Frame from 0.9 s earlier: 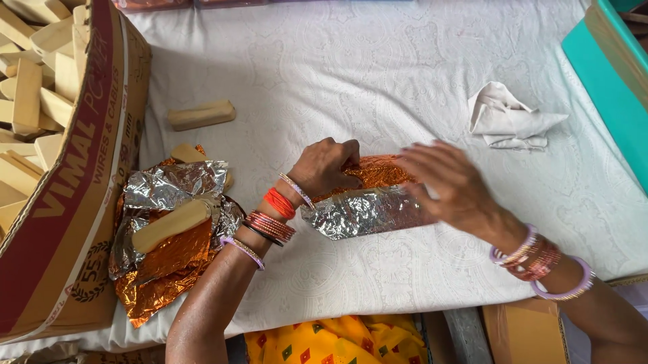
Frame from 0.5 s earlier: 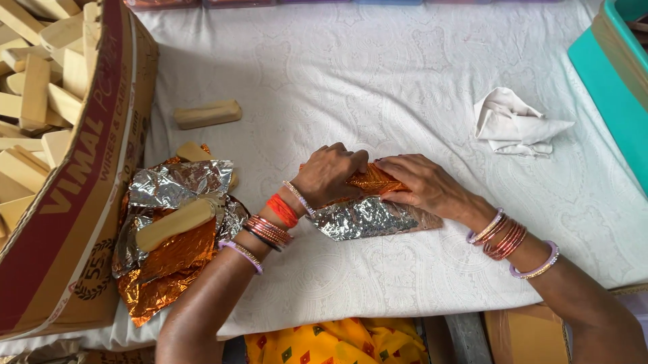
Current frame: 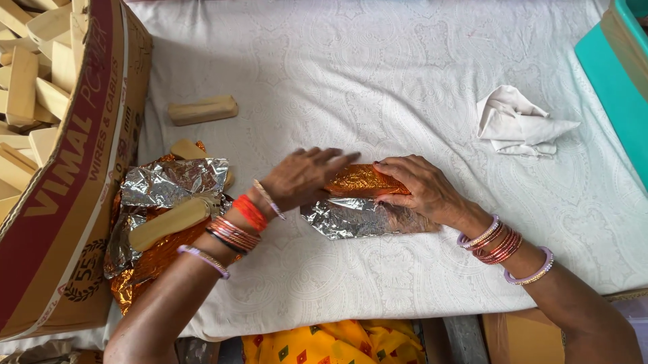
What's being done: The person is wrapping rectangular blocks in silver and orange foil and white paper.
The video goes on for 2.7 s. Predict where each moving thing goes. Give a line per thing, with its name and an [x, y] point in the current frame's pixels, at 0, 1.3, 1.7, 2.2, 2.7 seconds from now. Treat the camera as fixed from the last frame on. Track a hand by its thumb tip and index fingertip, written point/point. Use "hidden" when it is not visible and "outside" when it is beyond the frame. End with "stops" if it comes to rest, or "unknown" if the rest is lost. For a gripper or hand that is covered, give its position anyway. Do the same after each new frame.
block in orange and silver foil: [367, 194] [363, 199] [361, 201] [365, 212] [362, 218]
left hand: [334, 198]/[358, 154] [361, 204]/[358, 169] [363, 209]/[364, 173] [369, 231]/[380, 170] [366, 219]/[355, 204]
right hand: [383, 205]/[375, 168] [386, 210]/[378, 166] [382, 208]/[377, 177] [380, 223]/[378, 204] [383, 221]/[380, 204]

